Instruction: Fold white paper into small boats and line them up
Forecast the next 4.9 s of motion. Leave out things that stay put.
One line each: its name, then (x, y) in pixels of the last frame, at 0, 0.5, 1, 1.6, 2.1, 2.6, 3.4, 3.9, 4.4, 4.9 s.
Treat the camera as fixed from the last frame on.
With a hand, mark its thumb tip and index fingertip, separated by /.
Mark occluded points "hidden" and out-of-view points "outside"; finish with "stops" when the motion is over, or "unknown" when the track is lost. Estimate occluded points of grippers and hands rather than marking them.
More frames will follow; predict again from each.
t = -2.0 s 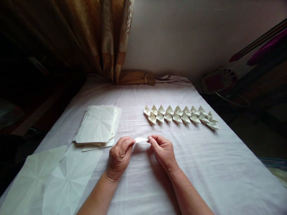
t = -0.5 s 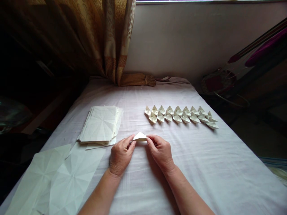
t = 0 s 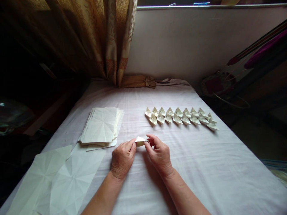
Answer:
small folded white paper: (141, 141) (135, 143) (132, 145) (138, 142) (137, 143) (137, 141) (135, 143) stops
left hand: (133, 143)/(135, 139) (130, 145)/(133, 138) (130, 144)/(132, 140) (134, 145)/(137, 140) (136, 143)/(139, 146) (142, 146)/(140, 147) (135, 145)/(139, 139) (137, 146)/(139, 140) (137, 146)/(139, 142) (137, 142)/(137, 142)
right hand: (147, 141)/(146, 136) (144, 147)/(138, 145) (139, 151)/(134, 150) (146, 144)/(141, 142) (143, 147)/(137, 145) (139, 149)/(135, 145) (138, 148)/(136, 146) (139, 148)/(136, 144) (139, 147)/(136, 147) (140, 146)/(137, 148)

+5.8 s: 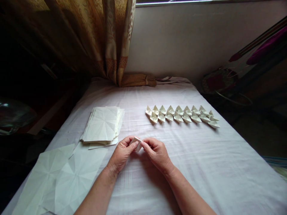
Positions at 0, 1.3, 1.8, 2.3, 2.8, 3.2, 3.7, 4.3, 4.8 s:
small folded white paper: (137, 143) (140, 149) (138, 150) (141, 149) (141, 144) (139, 143) (139, 142) (143, 148) (142, 153)
left hand: (140, 142)/(139, 142) (137, 139)/(134, 147) (142, 144)/(138, 147) (138, 140)/(141, 147) (147, 148)/(144, 145) (143, 147)/(140, 140) (141, 148)/(138, 137) (145, 151)/(142, 138) (143, 144)/(139, 151)
right hand: (142, 143)/(140, 147) (144, 143)/(146, 150) (143, 144)/(144, 150) (145, 142)/(147, 148) (146, 139)/(147, 146) (145, 141)/(146, 145) (145, 143)/(146, 139) (146, 141)/(146, 146) (144, 143)/(143, 149)

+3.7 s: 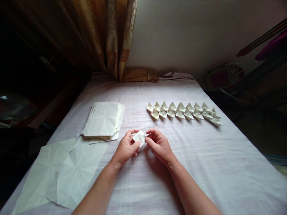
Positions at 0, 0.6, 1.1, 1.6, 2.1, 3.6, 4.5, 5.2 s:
small folded white paper: (140, 138) (143, 144) (142, 148) (144, 145) (144, 145) (140, 145) (143, 148) (143, 148)
left hand: (142, 143)/(138, 133) (145, 146)/(142, 133) (144, 139)/(139, 146) (144, 139)/(139, 146) (145, 146)/(144, 138) (135, 164)/(141, 154) (140, 168)/(145, 157) (142, 168)/(146, 157)
right hand: (146, 139)/(146, 135) (147, 136)/(147, 142) (144, 138)/(144, 144) (147, 136)/(147, 142) (146, 136)/(146, 137) (143, 151)/(139, 143) (148, 163)/(143, 152) (149, 153)/(149, 141)

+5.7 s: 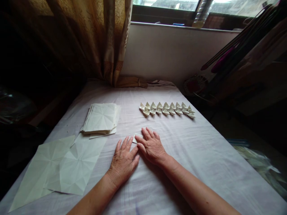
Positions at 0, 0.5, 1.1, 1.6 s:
left hand: (139, 156)/(139, 146) (139, 156)/(140, 146) (138, 155)/(139, 145) (132, 150)/(135, 142)
right hand: (138, 144)/(135, 137) (138, 144)/(136, 136) (143, 148)/(139, 143) (140, 150)/(135, 142)

